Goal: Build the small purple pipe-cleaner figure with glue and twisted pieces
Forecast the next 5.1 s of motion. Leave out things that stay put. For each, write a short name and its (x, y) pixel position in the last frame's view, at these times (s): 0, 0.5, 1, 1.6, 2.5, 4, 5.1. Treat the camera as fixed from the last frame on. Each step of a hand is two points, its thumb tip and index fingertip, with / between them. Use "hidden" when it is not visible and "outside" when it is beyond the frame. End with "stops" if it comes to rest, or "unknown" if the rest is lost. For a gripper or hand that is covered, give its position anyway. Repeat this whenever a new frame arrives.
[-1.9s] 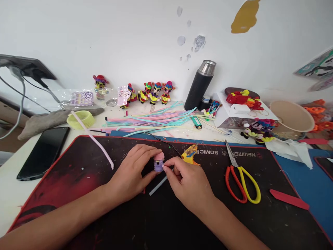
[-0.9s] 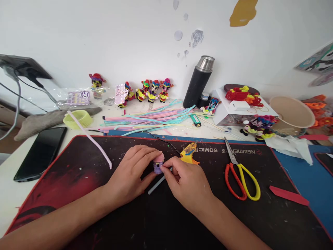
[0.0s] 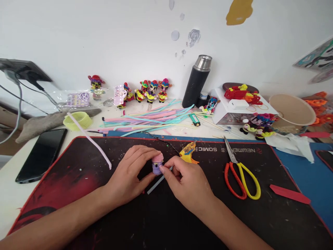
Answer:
left hand: (157, 168)/(162, 155) (156, 166)/(158, 152) (156, 170)/(161, 156) (156, 172)/(162, 159) (159, 172)/(162, 158) (159, 168)/(159, 153) (158, 178)/(162, 154)
right hand: (163, 167)/(164, 171) (166, 165)/(165, 167) (160, 168)/(158, 167) (159, 170)/(158, 170) (159, 170)/(159, 171) (166, 169)/(162, 167) (162, 173)/(163, 176)

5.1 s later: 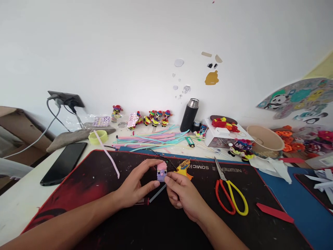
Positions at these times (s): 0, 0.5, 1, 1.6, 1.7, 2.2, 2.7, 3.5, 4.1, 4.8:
left hand: (160, 181)/(163, 163) (157, 175)/(162, 165) (158, 175)/(161, 166) (158, 175)/(161, 166) (158, 175)/(161, 166) (158, 175)/(161, 168) (161, 185)/(164, 167) (162, 184)/(165, 169) stops

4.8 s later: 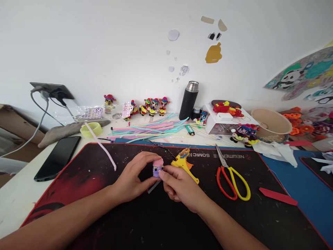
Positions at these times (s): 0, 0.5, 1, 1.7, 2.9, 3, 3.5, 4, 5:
small purple pipe-cleaner figure with pink top: (158, 168) (158, 167) (157, 168) (143, 159) (143, 162) (143, 162) (140, 164) stops
left hand: (159, 176)/(162, 160) (159, 175)/(161, 159) (159, 176)/(161, 160) (144, 163)/(146, 150) (152, 162)/(152, 155) (153, 163)/(151, 156) (149, 157)/(148, 160) (131, 144)/(129, 147) (136, 170)/(147, 159)
right hand: (158, 170)/(158, 178) (158, 169)/(158, 178) (157, 170)/(156, 177) (164, 165)/(159, 169) (163, 167)/(159, 171) (164, 166)/(160, 170) (164, 168)/(160, 171) (163, 170)/(159, 172) (159, 175)/(155, 176)

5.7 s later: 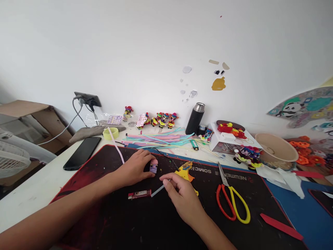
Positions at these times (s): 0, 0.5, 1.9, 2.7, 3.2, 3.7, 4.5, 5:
left hand: (153, 173)/(155, 162) (152, 171)/(155, 161) (152, 172)/(154, 160) (153, 172)/(155, 160) (145, 166)/(145, 151) (136, 164)/(138, 153) (128, 163)/(132, 159) (156, 173)/(160, 154)

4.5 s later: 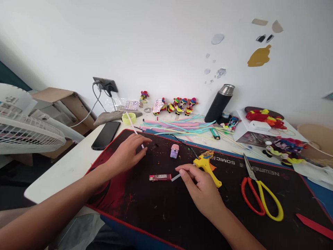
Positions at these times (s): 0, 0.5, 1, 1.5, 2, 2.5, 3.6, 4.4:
left hand: (148, 147)/(152, 143) (175, 159)/(179, 141) (171, 156)/(181, 148) (171, 155)/(178, 145) (172, 156)/(175, 148) (170, 158)/(176, 147) (170, 159)/(177, 150) (172, 160)/(177, 151)

